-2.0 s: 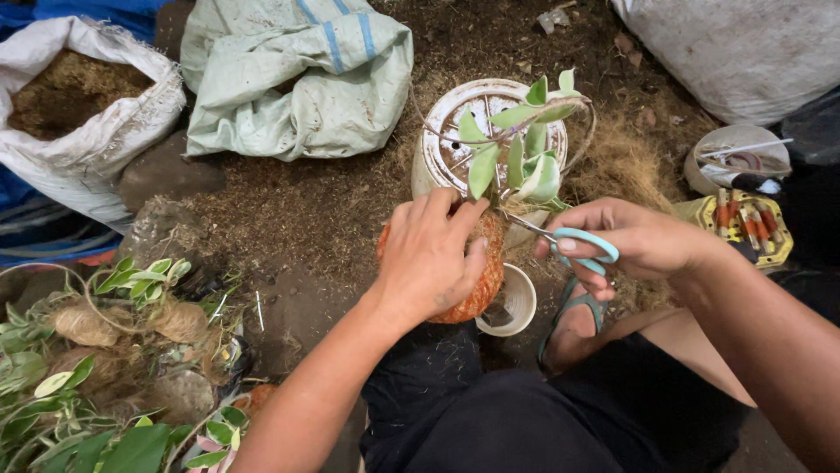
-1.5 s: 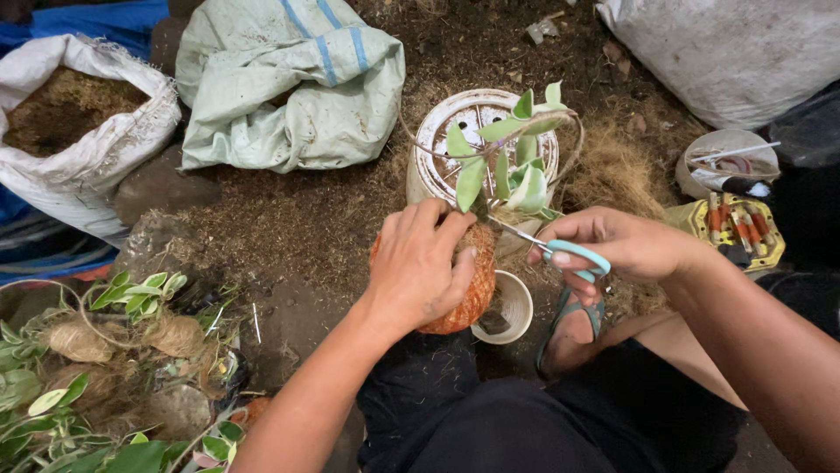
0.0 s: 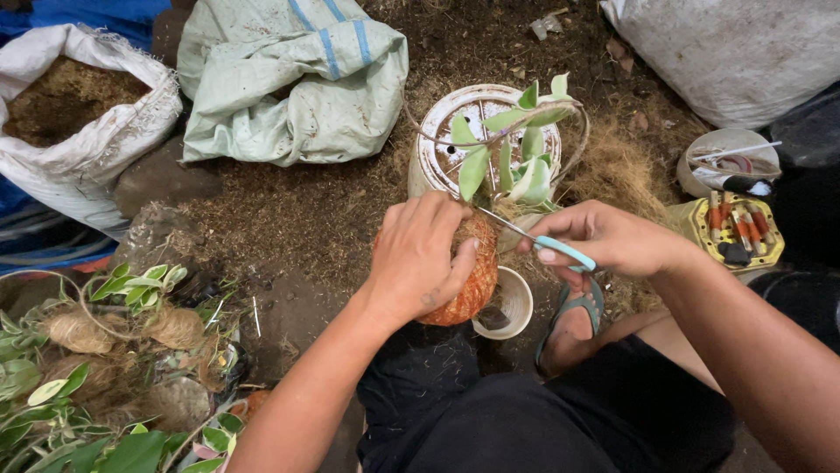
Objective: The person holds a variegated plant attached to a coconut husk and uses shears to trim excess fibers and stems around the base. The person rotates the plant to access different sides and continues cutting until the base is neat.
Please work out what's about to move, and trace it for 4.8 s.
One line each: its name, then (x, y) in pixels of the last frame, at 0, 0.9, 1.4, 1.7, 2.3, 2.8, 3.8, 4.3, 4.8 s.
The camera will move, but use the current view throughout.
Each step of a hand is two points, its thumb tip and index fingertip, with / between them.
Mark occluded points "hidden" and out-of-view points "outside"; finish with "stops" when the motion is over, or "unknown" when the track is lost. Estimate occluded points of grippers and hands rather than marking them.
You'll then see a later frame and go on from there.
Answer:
variegated plant in orange coconut-fiber ball: (457, 263) (417, 240) (404, 168) (496, 165) (529, 161) (537, 161) (526, 171) (488, 177) (473, 188)
scissors with light blue handles: (538, 240) (505, 258) (471, 134) (566, 132) (601, 149) (596, 158) (586, 145) (579, 137) (551, 146)
left hand: (471, 245)/(465, 213) (395, 207)/(382, 181) (337, 176)/(387, 142) (441, 149)/(423, 113) (346, 123)/(332, 117) (467, 119)/(463, 121) (477, 195)/(455, 133) (407, 160)/(449, 140) (387, 170)/(416, 132)
right hand: (541, 261)/(519, 256) (490, 257)/(499, 224) (452, 127)/(481, 87) (564, 117)/(512, 110) (590, 141)/(542, 121) (588, 135)/(544, 112) (582, 149)/(531, 129) (590, 130)/(541, 119) (547, 140)/(486, 138)

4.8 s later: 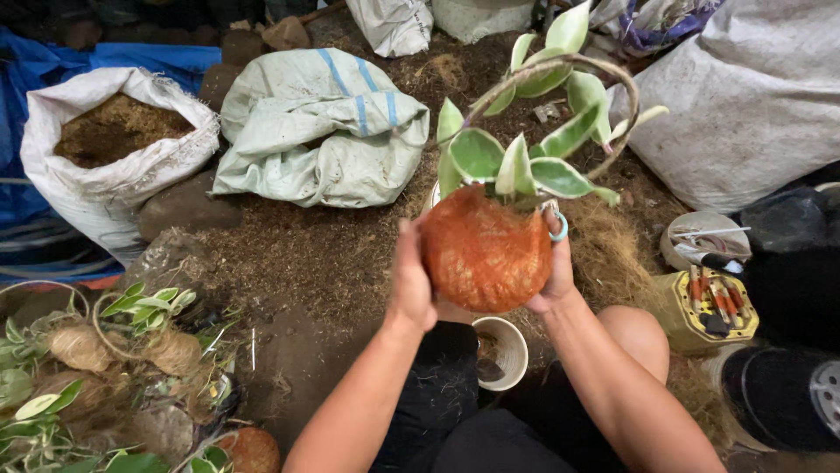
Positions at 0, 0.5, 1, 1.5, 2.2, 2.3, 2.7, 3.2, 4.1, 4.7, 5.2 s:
variegated plant in orange coconut-fiber ball: (487, 247) (485, 247) (431, 289) (436, 296) (419, 305) stops
scissors with light blue handles: (555, 218) (546, 243) (481, 276) (536, 337) (517, 306) (516, 307) (514, 310) (515, 310) (514, 305) (512, 303) (521, 297)
left hand: (419, 226)/(441, 196) (481, 240)/(430, 201) (435, 279)/(405, 239) (456, 282)/(414, 250) (473, 305)/(439, 259) (476, 306)/(440, 259) (477, 308)/(442, 258) (476, 309)/(442, 259) (480, 310)/(448, 259) (479, 311)/(448, 262) (473, 303)/(440, 258)
right hand: (552, 213)/(499, 206) (541, 226)/(490, 216) (479, 274)/(463, 256) (543, 362)/(525, 325) (527, 314)/(504, 313) (527, 315)/(505, 314) (521, 320)/(503, 313) (521, 320)/(504, 314) (518, 314)/(501, 309) (525, 309)/(504, 310) (533, 307)/(508, 301)

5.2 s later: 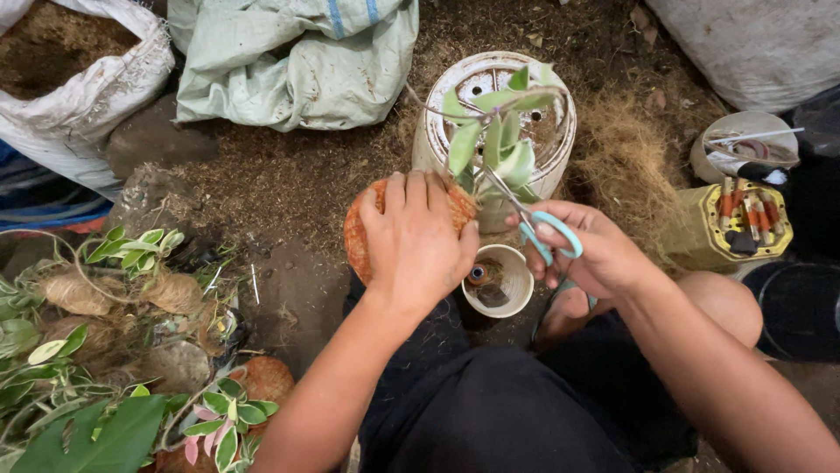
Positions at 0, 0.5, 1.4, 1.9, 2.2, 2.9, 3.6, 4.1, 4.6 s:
scissors with light blue handles: (528, 218) (514, 223) (499, 231) (497, 235) (500, 230) (495, 232) stops
left hand: (471, 228)/(432, 176) (467, 226)/(428, 177) (449, 218)/(410, 166) (449, 219)/(409, 166) (453, 220)/(410, 165) (452, 219)/(412, 166) stops
right hand: (541, 229)/(512, 223) (519, 236)/(498, 226) (502, 251)/(483, 226) (501, 249)/(481, 235) (512, 236)/(485, 232) (507, 242)/(479, 237) (499, 255)/(477, 239) stops

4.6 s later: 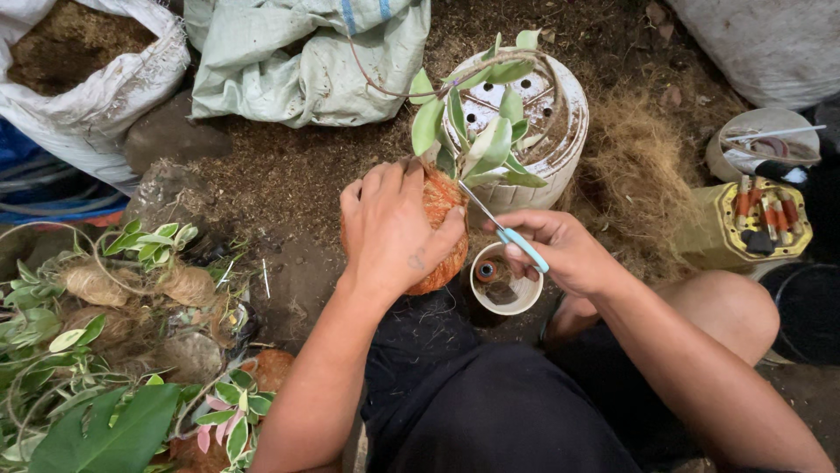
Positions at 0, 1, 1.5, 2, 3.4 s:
variegated plant in orange coconut-fiber ball: (428, 226) (428, 226) (410, 223) (407, 214) (405, 228)
scissors with light blue handles: (504, 231) (491, 230) (502, 221) (492, 218) (493, 218)
left hand: (457, 216)/(421, 165) (460, 216)/(418, 162) (468, 219)/(426, 167) (425, 194)/(389, 155) (429, 216)/(388, 156)
right hand: (507, 248)/(488, 228) (497, 251)/(495, 211) (513, 248)/(513, 197) (505, 248)/(501, 200) (506, 236)/(480, 215)

